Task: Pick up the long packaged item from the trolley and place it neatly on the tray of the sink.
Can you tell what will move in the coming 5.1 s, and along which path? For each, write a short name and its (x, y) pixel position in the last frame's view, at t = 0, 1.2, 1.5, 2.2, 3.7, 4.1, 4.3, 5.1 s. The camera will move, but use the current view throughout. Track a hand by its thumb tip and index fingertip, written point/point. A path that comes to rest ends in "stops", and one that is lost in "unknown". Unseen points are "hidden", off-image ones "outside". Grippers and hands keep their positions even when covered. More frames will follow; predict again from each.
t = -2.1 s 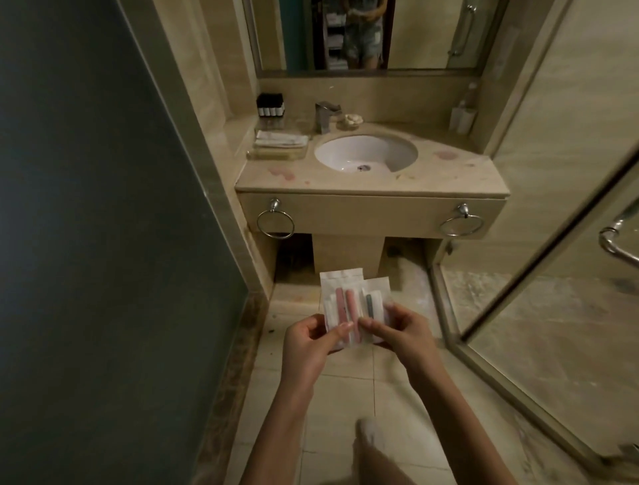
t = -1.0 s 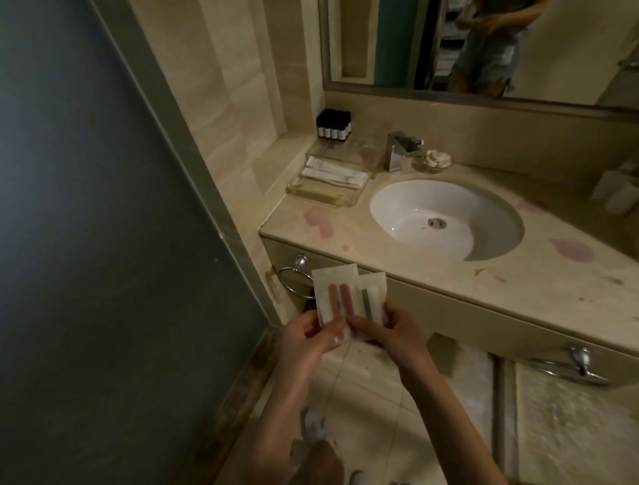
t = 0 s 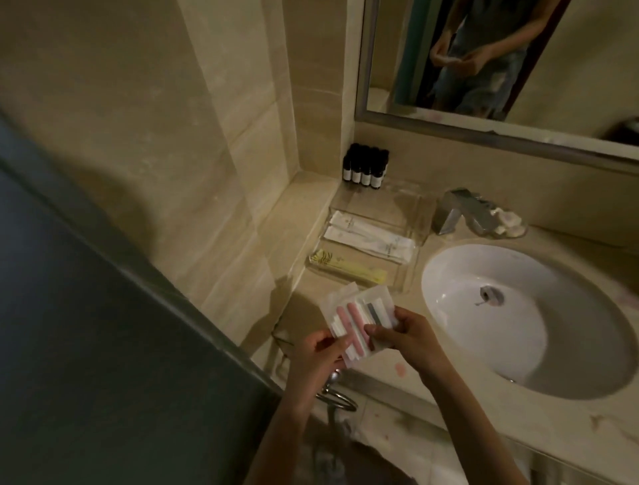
clear vanity kit packet with pink and grey sticks: (372, 315) (339, 253) (341, 248) (341, 240) hidden hidden hidden hidden
clear vanity kit packet with pink file: (343, 322) (320, 268) (326, 268) (332, 268) (341, 244) (333, 246) (332, 244) (345, 248)
left hand: (352, 336)/(349, 333) (320, 276)/(319, 276) (328, 275)/(326, 274) (334, 277)/(332, 275) (333, 270)/(337, 263) (329, 272)/(334, 265) (329, 273)/(334, 266) (318, 289)/(319, 280)
right hand: (366, 328)/(368, 315) (347, 249)/(343, 241) (345, 243)/(344, 237) (342, 250)/(329, 241) (337, 246)/(344, 233) (337, 252)/(332, 248) (338, 257)/(331, 248) (353, 281)/(348, 273)

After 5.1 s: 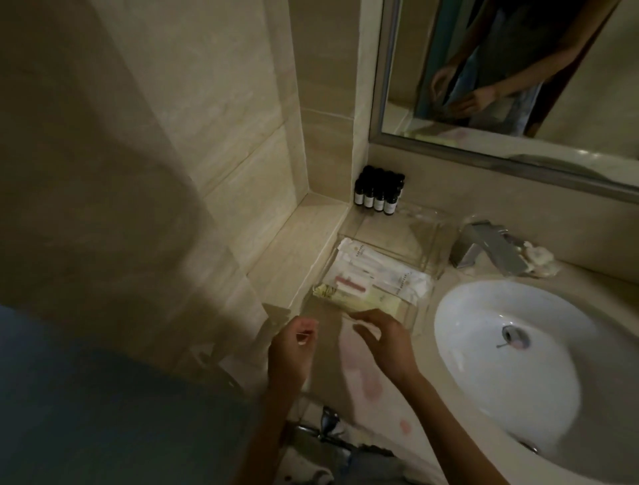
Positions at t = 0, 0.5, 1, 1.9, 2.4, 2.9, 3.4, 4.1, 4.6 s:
left hand: (317, 334)/(318, 323) (320, 396)/(321, 382) (218, 481)/(218, 462) unknown
right hand: (356, 327)/(350, 317) (354, 399)/(346, 389) (250, 452)/(244, 446) unknown

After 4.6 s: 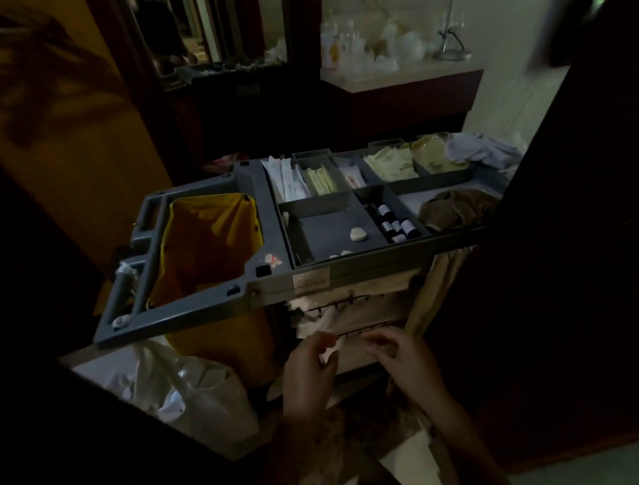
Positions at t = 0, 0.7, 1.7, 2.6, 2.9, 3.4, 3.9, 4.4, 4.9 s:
clear cotton swab packet with pink file: (353, 177) (353, 177) (350, 172) (328, 176) (329, 175) (326, 172) (325, 177) (324, 216) (466, 371)
clear cotton swab packet with pink file: hidden hidden hidden (350, 171) (348, 173) (354, 161) (351, 175) (354, 218) (514, 412)
left hand: (337, 350)/(341, 335) (340, 201)/(343, 194) (337, 183)/(334, 177) (330, 179)/(329, 181) (331, 179)/(330, 179) (326, 176)/(327, 176) (325, 181)/(329, 178) (336, 230)/(334, 221) (470, 401)/(476, 388)
right hand: (362, 345)/(358, 334) (362, 191)/(360, 188) (354, 179)/(357, 180) (357, 172)/(357, 168) (354, 179)/(354, 176) (352, 170)/(352, 168) (348, 186)/(347, 182) (350, 230)/(349, 225) (485, 418)/(490, 410)

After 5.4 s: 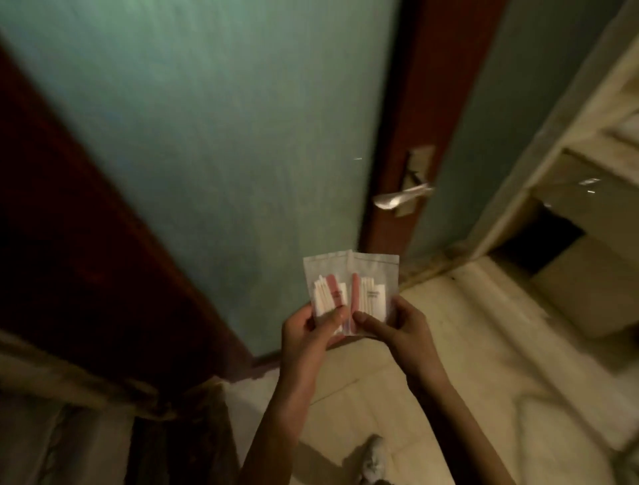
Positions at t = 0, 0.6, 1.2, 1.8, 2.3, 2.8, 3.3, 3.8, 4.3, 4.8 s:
clear cotton swab packet with pink file: (329, 292) (618, 297) outside outside outside outside outside outside (625, 119) (622, 122)
clear cotton swab packet with pink file: (373, 294) outside outside outside outside outside outside outside (638, 121) (634, 124)
left hand: (345, 312)/(342, 301) (638, 323)/(621, 310) outside outside outside outside outside outside outside/(624, 128) (636, 123)/(619, 130)
right hand: (356, 316)/(363, 299) outside outside outside outside outside outside outside outside outside

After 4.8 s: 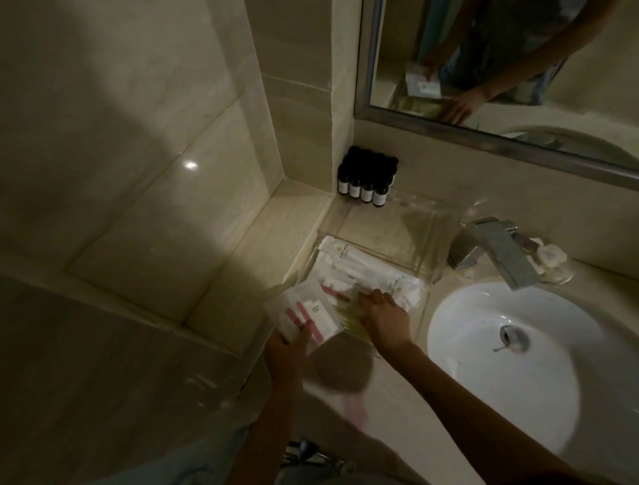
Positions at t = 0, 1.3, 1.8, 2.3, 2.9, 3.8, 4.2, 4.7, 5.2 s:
clear cotton swab packet with pink file: (294, 317) (282, 329) (287, 323) (280, 328) (283, 325) (282, 325) (318, 307) (381, 285) (372, 305)
clear cotton swab packet with pink file: (313, 312) (304, 321) (307, 316) (301, 320) (304, 317) (300, 316) (333, 299) (386, 283) (376, 303)
left hand: (311, 322)/(299, 328) (302, 336)/(290, 334) (303, 327)/(298, 330) (296, 334)/(291, 332) (303, 329)/(298, 333) (301, 329)/(291, 330) (334, 307)/(335, 304) (349, 312)/(350, 307) (359, 313)/(357, 277)
right hand: (366, 314)/(362, 298) (337, 283)/(341, 291) (363, 284)/(353, 289) (349, 281)/(347, 288) (345, 284)/(353, 261) (320, 294)/(328, 279) (347, 286)/(340, 284) (391, 276)/(388, 272) (363, 309)/(366, 297)

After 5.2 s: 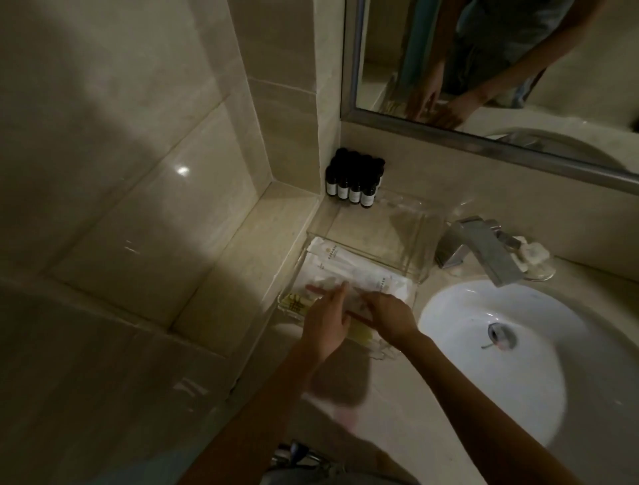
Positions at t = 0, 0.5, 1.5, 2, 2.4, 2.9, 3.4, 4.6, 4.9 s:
clear cotton swab packet with pink file: (360, 304) (362, 299) (362, 308) (360, 305) (357, 300) (364, 311) (385, 351) hidden hidden
clear cotton swab packet with pink file: (364, 302) (366, 297) (366, 306) (364, 303) (361, 298) (368, 309) (388, 348) hidden hidden
left hand: (348, 312)/(346, 277) (347, 302)/(346, 281) (328, 308)/(320, 281) (336, 298)/(338, 290) (347, 298)/(346, 265) (329, 303)/(330, 278) (299, 431)/(297, 417) unknown
right hand: (352, 309)/(355, 297) (359, 308)/(367, 292) (366, 319)/(360, 309) (363, 317)/(354, 307) (358, 302)/(358, 284) (370, 301)/(363, 287) (350, 402)/(344, 398) unknown

